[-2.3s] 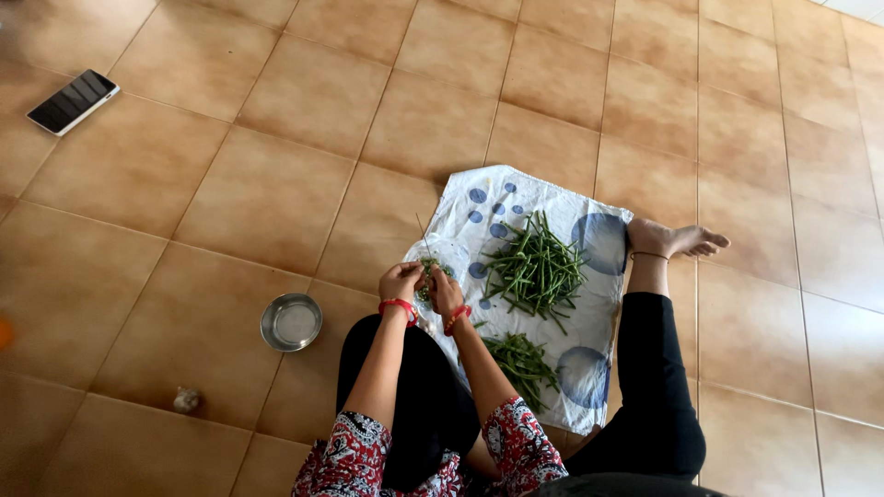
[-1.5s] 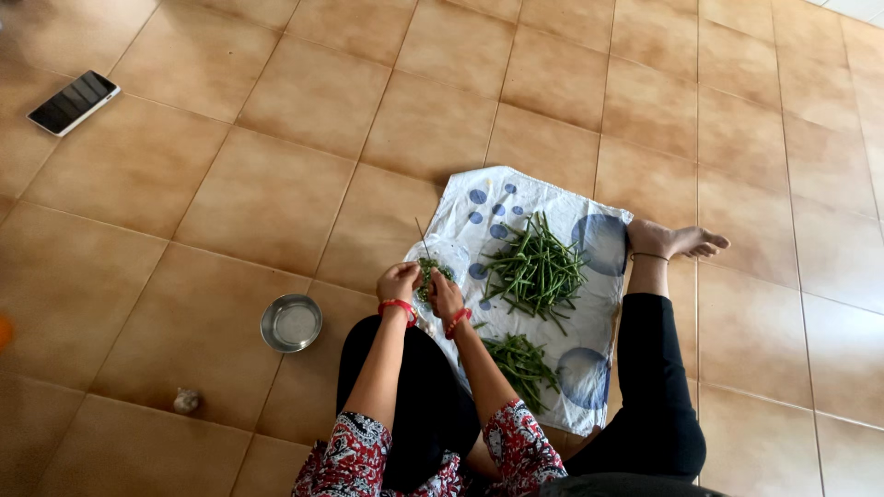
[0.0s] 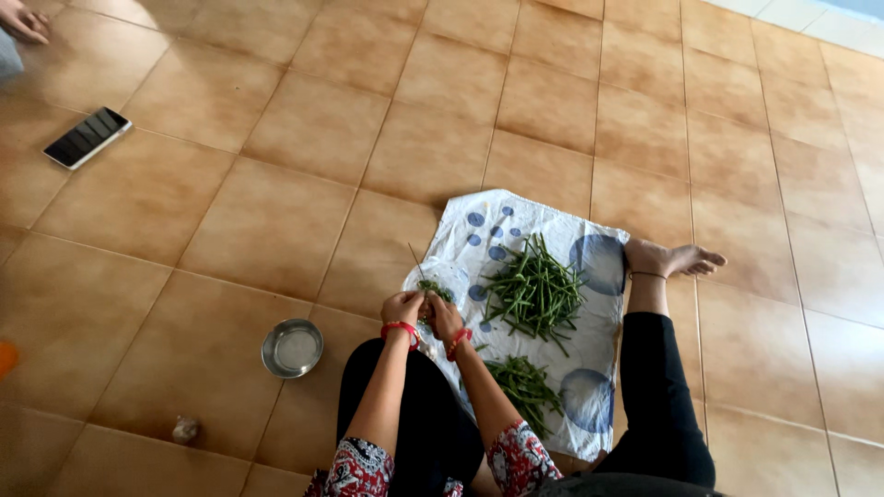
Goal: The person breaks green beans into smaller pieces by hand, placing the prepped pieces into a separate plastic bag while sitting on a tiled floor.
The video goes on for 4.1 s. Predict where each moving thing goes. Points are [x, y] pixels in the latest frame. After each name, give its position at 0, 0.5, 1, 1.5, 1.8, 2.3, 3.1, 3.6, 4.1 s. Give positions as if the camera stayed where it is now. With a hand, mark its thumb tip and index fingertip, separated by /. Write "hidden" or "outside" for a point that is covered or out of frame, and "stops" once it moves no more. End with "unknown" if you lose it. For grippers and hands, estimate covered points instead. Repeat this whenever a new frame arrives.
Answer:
kitchen knife: [424, 280] [422, 282] [420, 283] [481, 300] [597, 343] [623, 350] [623, 342] [588, 344] [541, 356]
green bean: hidden hidden hidden hidden hidden hidden [541, 303] [525, 305] [507, 350]
left hand: [422, 288]/[423, 293] [418, 286]/[421, 289] [420, 289]/[416, 288] [427, 300]/[423, 297] [486, 337]/[485, 335] [531, 380]/[533, 372] [551, 314]/[547, 312] [533, 313]/[531, 313] [525, 355]/[525, 351]
right hand: [434, 290]/[428, 309] [431, 290]/[429, 311] [434, 289]/[431, 313] [483, 303]/[480, 334] [603, 350]/[590, 374] [625, 359]/[609, 375] [595, 341]/[624, 334] [591, 345]/[590, 341] [539, 368]/[529, 368]

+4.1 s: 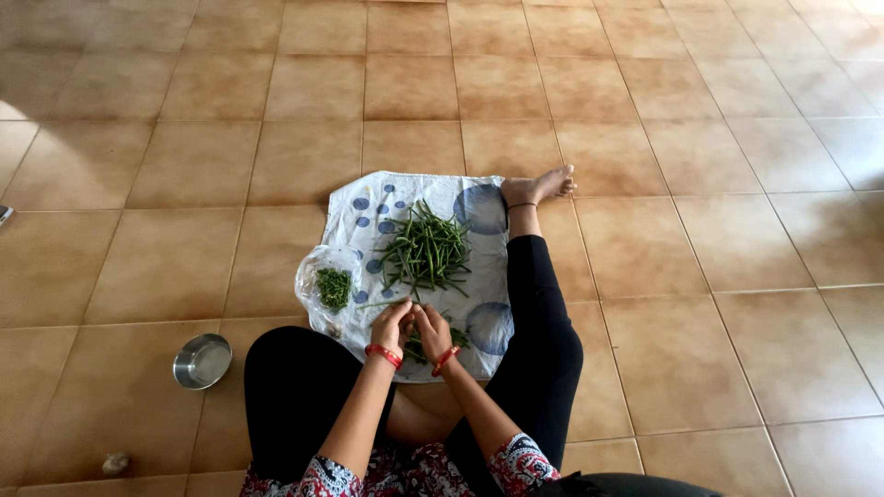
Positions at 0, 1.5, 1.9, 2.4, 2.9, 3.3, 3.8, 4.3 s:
kitchen knife: [417, 300] [410, 315] [363, 288] [305, 264] [311, 270] [308, 269] [307, 270] [302, 264]
green bean: [387, 302] [306, 282] [272, 278] [283, 272] [291, 274] stops
left hand: [406, 303]/[407, 301] [315, 284]/[317, 281] [294, 266]/[297, 264] [301, 269]/[306, 272] [301, 269]/[303, 271] [295, 268]/[293, 274] [305, 271]/[307, 275] [303, 271]/[304, 272]
right hand: [416, 309]/[410, 313] [413, 310]/[411, 333] [362, 302]/[363, 313] [307, 271]/[306, 286] [317, 268]/[318, 289] [313, 276]/[314, 293] [311, 266]/[305, 282] [307, 268]/[302, 286]

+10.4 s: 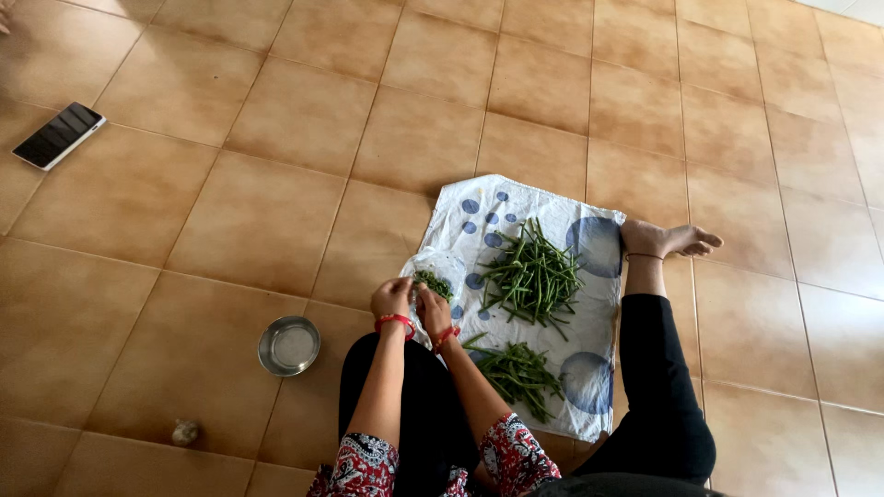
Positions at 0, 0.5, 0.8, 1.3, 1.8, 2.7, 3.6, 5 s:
kitchen knife: [417, 279] [420, 276] [420, 275] [419, 272] [417, 273] [554, 322] [594, 347] [594, 347]
left hand: [410, 279]/[409, 281] [416, 279]/[418, 283] [412, 280]/[410, 281] [417, 283]/[417, 283] [416, 282]/[416, 283] [445, 304]/[441, 300] [503, 362]/[506, 353] [510, 390]/[510, 382]
right hand: [425, 283]/[420, 304] [426, 278]/[414, 288] [427, 282]/[422, 303] [425, 282]/[414, 291] [427, 284]/[419, 288] [562, 323]/[551, 345] [535, 341]/[541, 322] [530, 411]/[533, 405]

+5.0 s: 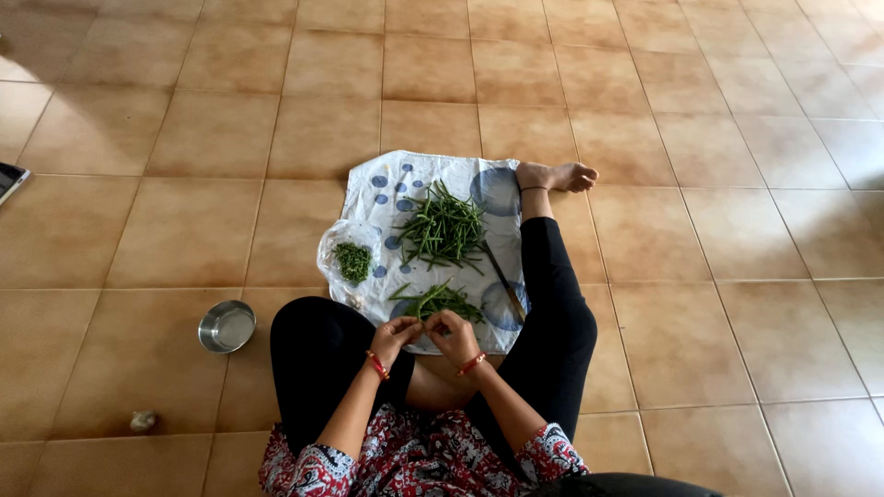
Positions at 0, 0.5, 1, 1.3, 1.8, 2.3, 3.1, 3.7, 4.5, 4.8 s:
green bean: [418, 309] [406, 300] [415, 304] [410, 303] [429, 316] [426, 316] [419, 318] [400, 306] [424, 314] [420, 304]

